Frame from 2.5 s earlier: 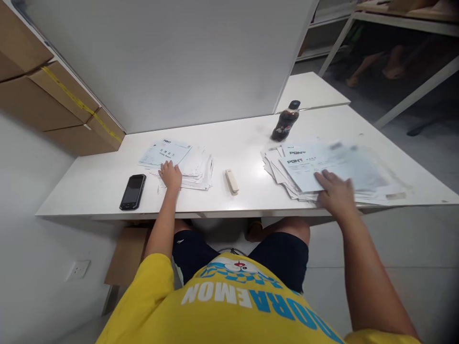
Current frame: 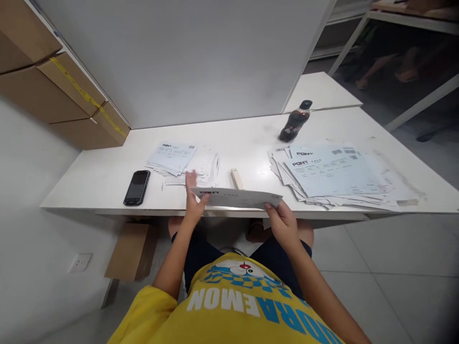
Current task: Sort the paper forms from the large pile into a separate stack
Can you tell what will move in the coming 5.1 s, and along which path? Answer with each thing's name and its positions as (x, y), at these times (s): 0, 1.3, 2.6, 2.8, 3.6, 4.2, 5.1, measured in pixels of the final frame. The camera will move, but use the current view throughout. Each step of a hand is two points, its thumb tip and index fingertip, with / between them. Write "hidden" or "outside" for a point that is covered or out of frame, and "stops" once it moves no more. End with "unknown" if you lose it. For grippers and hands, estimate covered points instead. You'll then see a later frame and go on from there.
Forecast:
pale blue PONY testing report papers: (237, 198) (259, 203) (330, 177) stops
pale blue PONY table forms: (171, 156) (171, 156) (223, 192) (231, 194) (241, 196) (250, 204) (248, 212)
left hand: (211, 195)/(195, 176) (246, 199)/(250, 185) (240, 229)/(247, 226) (213, 206)/(210, 191) (209, 187)/(208, 194) (169, 175)/(161, 171) (219, 199)/(216, 193)
right hand: (267, 204)/(260, 201) (289, 204)/(283, 199) (240, 209)/(237, 203) (248, 206)/(246, 201) (267, 198)/(266, 196) (276, 203)/(280, 210) (274, 206)/(273, 194)

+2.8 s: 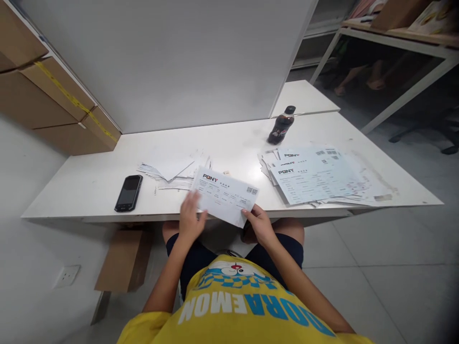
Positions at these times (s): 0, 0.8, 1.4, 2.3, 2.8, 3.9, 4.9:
pale blue PONY table forms: (224, 196) (235, 198) (242, 206) (239, 214) (240, 212) (239, 193) (249, 196)
left hand: (208, 209)/(204, 194) (203, 190)/(202, 197) (163, 179)/(154, 176) (213, 201)/(210, 195) (213, 200)/(213, 193) (210, 183)/(206, 180) (233, 185)/(238, 179)
right hand: (242, 207)/(240, 202) (259, 199)/(259, 196) (268, 203)/(272, 210) (266, 206)/(265, 195) (265, 204)/(263, 188) (266, 198)/(264, 191) (272, 196)/(265, 183)

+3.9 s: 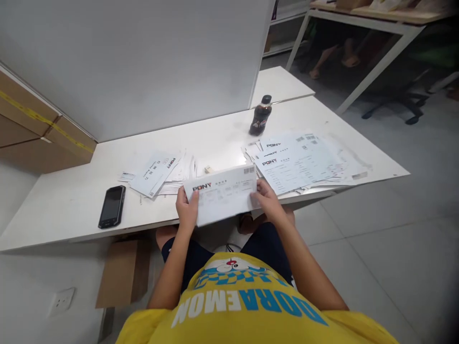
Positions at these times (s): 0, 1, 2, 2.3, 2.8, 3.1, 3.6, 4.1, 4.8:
pale blue PONY table forms: (222, 194) (235, 194) (294, 166) stops
testing report cover with red stamp: (155, 173) (155, 173) (214, 197) (253, 175) (250, 197) (243, 197) (237, 190) (229, 196) (250, 198)
mostly blank pale blue PONY sheets: hidden hidden hidden hidden (174, 185) (212, 196) (197, 201) (205, 205) (216, 210)
white-backed PONY form: hidden hidden hidden hidden (218, 205) (221, 228) (222, 226) (192, 205) (153, 179)
left hand: (193, 187)/(189, 183) (218, 184)/(223, 177) (214, 226)/(212, 207) (163, 184)/(155, 173) (167, 207)/(166, 205) (197, 216)/(194, 212) (193, 227)/(193, 220) unknown
right hand: (251, 193)/(249, 187) (258, 190)/(250, 178) (217, 208)/(214, 200) (255, 191)/(257, 181) (238, 211)/(242, 199) (227, 205)/(225, 196) (226, 209)/(226, 198) (232, 209)/(238, 196) (233, 215)/(234, 204)

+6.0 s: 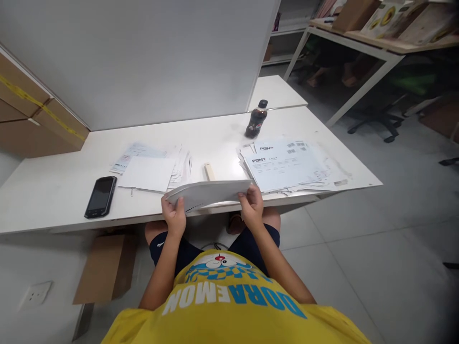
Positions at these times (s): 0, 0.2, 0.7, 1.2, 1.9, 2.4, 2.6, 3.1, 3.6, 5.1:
mostly blank pale blue PONY sheets: (212, 194) (212, 186) (216, 206) (231, 198) (242, 195) (286, 163) stops
white-backed PONY form: (147, 173) (147, 173) (147, 173) (147, 173) (147, 173) (143, 172) (167, 171) (198, 191) (205, 204) hidden
pale blue form with red seal: (136, 155) (136, 155) (136, 155) (136, 155) (136, 155) (136, 155) (136, 155) (136, 155) (155, 181) (170, 206)
left hand: (180, 194)/(172, 190) (184, 193)/(176, 188) (179, 204)/(172, 192) (218, 186)/(223, 174) (213, 184)/(220, 172) (155, 183)/(157, 186) (145, 185)/(152, 182) (149, 179)/(145, 171) (180, 202)/(187, 196) (184, 211)/(174, 201)
right hand: (240, 190)/(240, 186) (239, 191)/(240, 186) (246, 208)/(243, 201) (257, 202)/(256, 190) (271, 197)/(270, 187) (279, 161)/(284, 153) (219, 193)/(215, 186) (216, 207)/(215, 201) (219, 219)/(219, 208) (214, 209)/(213, 207)

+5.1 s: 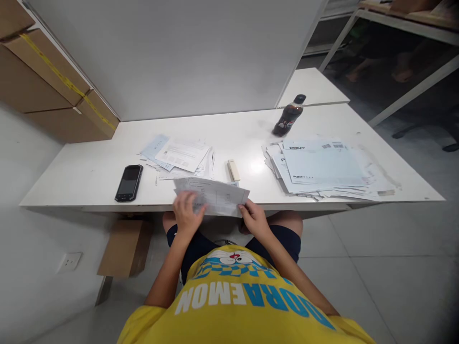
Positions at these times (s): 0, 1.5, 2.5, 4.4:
pale blue form with red seal: (212, 196) (244, 191) hidden (324, 165)
left hand: (206, 204)/(196, 193) (170, 181)/(166, 175) (202, 181)/(200, 172) (237, 184)/(241, 174)
right hand: (237, 205)/(235, 204) (264, 201)/(263, 197) unknown

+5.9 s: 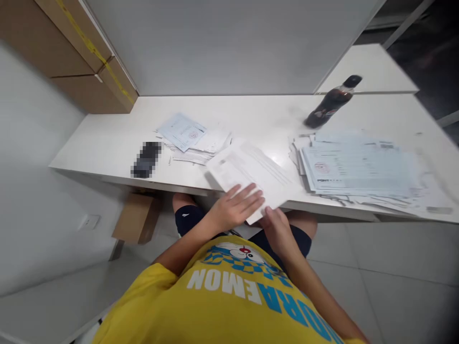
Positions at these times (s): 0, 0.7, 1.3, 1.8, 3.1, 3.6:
white printed text sheet: (250, 177) (263, 189) (222, 182) hidden hidden hidden
pale blue form with red seal: (181, 131) (181, 131) (259, 177) (258, 171) hidden (263, 188)
left hand: (244, 207)/(261, 198) (191, 153)/(194, 146) (258, 218)/(265, 209) (229, 171)/(213, 153) (221, 185)/(223, 169) (255, 173)/(258, 161)
right hand: (263, 207)/(255, 193) (271, 209)/(272, 203) (261, 200)/(256, 196) (273, 186)/(273, 184) unknown

